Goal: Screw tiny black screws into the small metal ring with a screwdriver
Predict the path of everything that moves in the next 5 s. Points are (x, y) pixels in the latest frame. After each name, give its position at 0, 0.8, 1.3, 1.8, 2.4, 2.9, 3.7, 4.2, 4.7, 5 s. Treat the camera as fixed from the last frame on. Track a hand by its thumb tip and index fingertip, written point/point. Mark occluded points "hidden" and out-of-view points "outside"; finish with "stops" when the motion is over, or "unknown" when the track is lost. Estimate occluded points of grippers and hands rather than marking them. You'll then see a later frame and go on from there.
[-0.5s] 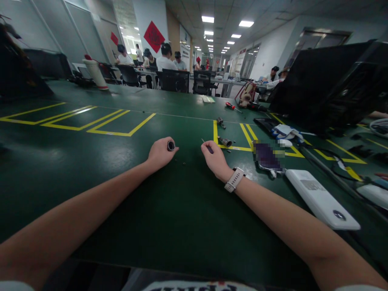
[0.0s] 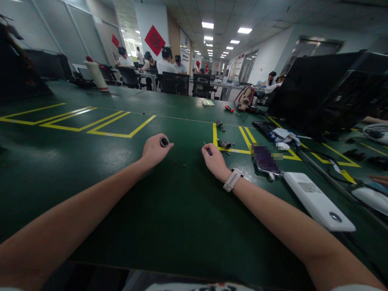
small metal ring housing: (164, 141) (163, 140) (179, 151) (181, 147) (191, 158) (194, 165) (195, 167) (196, 168) (203, 177) (204, 179)
purple-handled screwdriver: (208, 150) (182, 185) (208, 195) (237, 174) (237, 183) (238, 185) (238, 185) (235, 192) (228, 206) (226, 208)
tiny black screw: hidden hidden hidden (216, 194) (216, 194) (216, 194) (216, 193) (217, 192) (206, 183) (207, 185)
left hand: (173, 144)/(168, 145) (173, 143)/(167, 144) (189, 154)/(181, 154) (197, 151)/(186, 150) (197, 168)/(197, 154) (201, 171)/(201, 158) (202, 172)/(202, 160) (201, 172)/(203, 161) (204, 183)/(210, 169) (208, 182)/(212, 171)
right hand: (203, 149)/(202, 152) (181, 192)/(178, 194) (215, 210)/(208, 214) (234, 171)/(234, 182) (235, 165)/(246, 184) (232, 169)/(243, 187) (231, 173)/(241, 193) (223, 182)/(239, 201) (221, 209)/(225, 220) (216, 211)/(221, 220)

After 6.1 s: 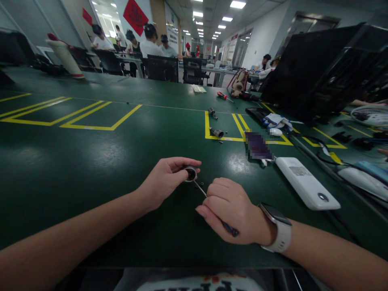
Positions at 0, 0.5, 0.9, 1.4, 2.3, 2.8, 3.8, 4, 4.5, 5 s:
small metal ring housing: (190, 174) (190, 175) (189, 174) (187, 170) (182, 166) (181, 164) (184, 166) (182, 163) (183, 159) (186, 161)
purple-handled screwdriver: (214, 206) (213, 204) (215, 202) (226, 180) (224, 168) (215, 170) (229, 176) (227, 174) (227, 176) (227, 189)
tiny black screw: (202, 184) (202, 184) (202, 184) (202, 184) (202, 184) (202, 184) (202, 184) (202, 184) (204, 184) (201, 164)
left hand: (195, 173)/(202, 164) (194, 174)/(201, 164) (193, 174)/(201, 164) (193, 171)/(198, 162) (190, 165)/(192, 158) (188, 164)/(190, 155) (191, 165)/(193, 157) (188, 163)/(190, 155) (188, 164)/(189, 152) (192, 165)/(190, 154)
right hand: (201, 212)/(210, 219) (200, 210)/(208, 216) (201, 204)/(208, 214) (220, 186)/(214, 185) (227, 177)/(226, 172) (219, 172)/(211, 173) (224, 170)/(220, 186) (223, 159)/(230, 179) (219, 163)/(224, 184) (219, 188)/(219, 199)

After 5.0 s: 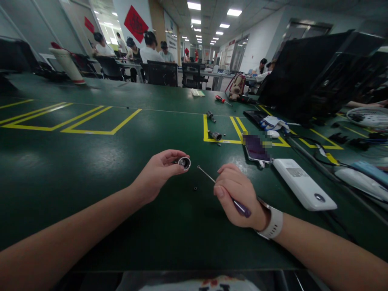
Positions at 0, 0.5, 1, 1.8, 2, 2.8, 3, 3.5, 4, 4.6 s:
small metal ring housing: (184, 163) (190, 171) (187, 175) (183, 162) (183, 162) (189, 170) (189, 173) (188, 175) (174, 152) (165, 145)
purple-handled screwdriver: (223, 190) (215, 192) (211, 200) (219, 180) (223, 183) (214, 191) (213, 193) (213, 196) (214, 179) (189, 151)
tiny black screw: (198, 167) (195, 172) (193, 177) hidden hidden hidden hidden hidden hidden hidden
tiny black screw: (195, 188) (195, 188) (195, 188) (196, 188) (201, 189) (193, 170) (194, 174) (194, 175) hidden hidden
left hand: (190, 167)/(188, 157) (195, 174)/(197, 164) (193, 172)/(196, 167) (187, 166)/(184, 154) (188, 166)/(186, 156) (193, 171)/(195, 162) (193, 172)/(196, 164) (191, 172)/(195, 166) (179, 161)/(182, 143) (176, 151)/(169, 145)
right hand: (215, 189)/(215, 200) (205, 194)/(205, 201) (203, 202)/(202, 207) (213, 168)/(218, 189) (210, 173)/(220, 195) (204, 193)/(204, 200) (203, 196)/(203, 201) (201, 197)/(203, 203) (205, 182)/(205, 188) (187, 146)/(181, 150)

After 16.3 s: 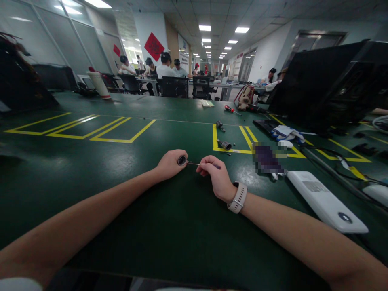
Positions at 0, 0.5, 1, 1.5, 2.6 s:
right hand: (201, 165)/(201, 168) (193, 170)/(191, 171) (196, 166)/(195, 168) (200, 163)/(198, 164) (202, 161)/(200, 161)

